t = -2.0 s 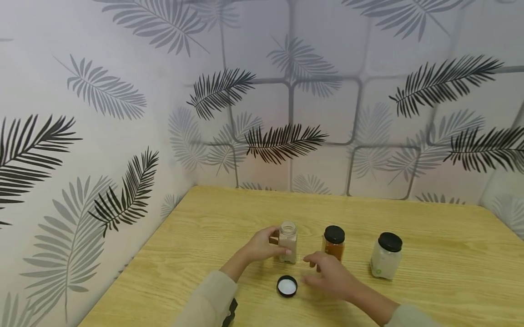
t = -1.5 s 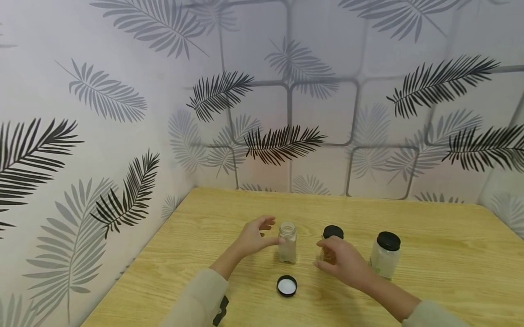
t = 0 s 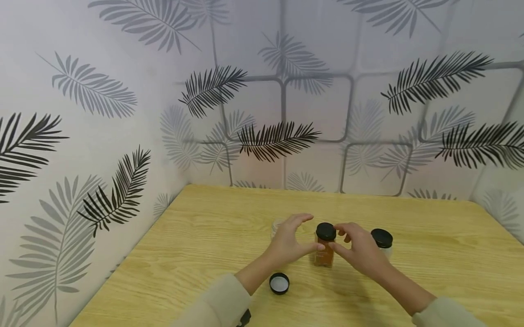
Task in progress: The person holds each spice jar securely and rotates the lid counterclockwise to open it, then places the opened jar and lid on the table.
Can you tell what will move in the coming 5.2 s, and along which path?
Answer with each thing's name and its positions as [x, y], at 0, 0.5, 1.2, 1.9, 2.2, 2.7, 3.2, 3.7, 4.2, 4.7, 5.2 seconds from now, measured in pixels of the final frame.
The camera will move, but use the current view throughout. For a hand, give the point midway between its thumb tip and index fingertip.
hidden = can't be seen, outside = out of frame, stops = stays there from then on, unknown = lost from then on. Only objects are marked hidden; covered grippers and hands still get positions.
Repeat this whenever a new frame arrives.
left hand: [315, 225] [320, 229] [321, 231] [323, 233] [324, 234] [324, 235] [325, 235] [326, 236] stops
right hand: [327, 231] [326, 229] [322, 223] [319, 223] [318, 224] [318, 225] [318, 225] [320, 226] [321, 227] [321, 226] [325, 227]

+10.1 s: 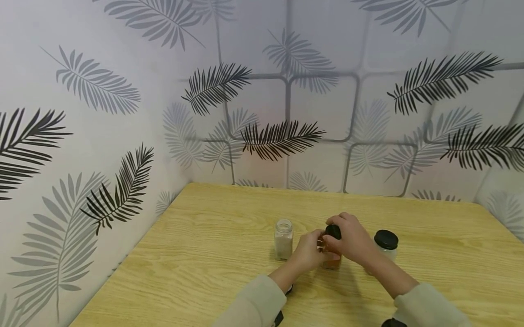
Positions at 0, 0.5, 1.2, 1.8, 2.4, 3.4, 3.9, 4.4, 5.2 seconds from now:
black lid of the orange spice jar: [333, 232] [333, 231] [335, 232] [335, 232] [333, 231] [334, 228] [343, 227] [347, 236] [351, 254]
right hand: [322, 225] [322, 223] [326, 225] [330, 228] [323, 224] [323, 221] [329, 220] [334, 232] [341, 249]

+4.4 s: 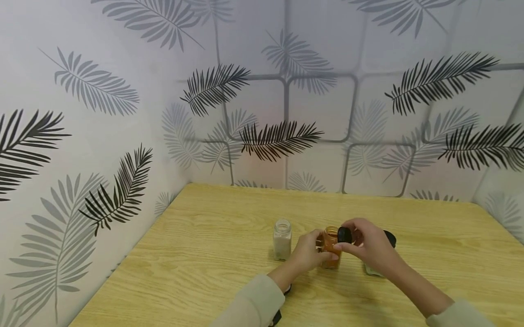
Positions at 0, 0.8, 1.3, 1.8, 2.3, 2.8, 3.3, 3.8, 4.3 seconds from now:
black lid of the orange spice jar: [345, 236] [349, 254] [346, 266] [340, 277] [335, 283] [332, 287] [332, 289] stops
right hand: [332, 232] [339, 249] [336, 259] [331, 268] [327, 272] [327, 276] [330, 282] [330, 282] [335, 273]

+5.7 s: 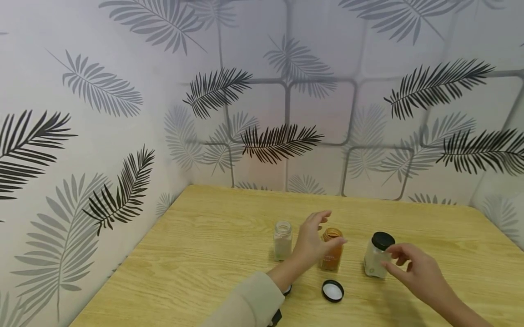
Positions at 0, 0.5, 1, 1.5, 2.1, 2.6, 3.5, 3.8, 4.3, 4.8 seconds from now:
left hand: [335, 219] [351, 228] [366, 238] [370, 245] stops
right hand: [373, 250] [384, 244] [385, 238] [381, 233] [374, 231] [370, 230] stops

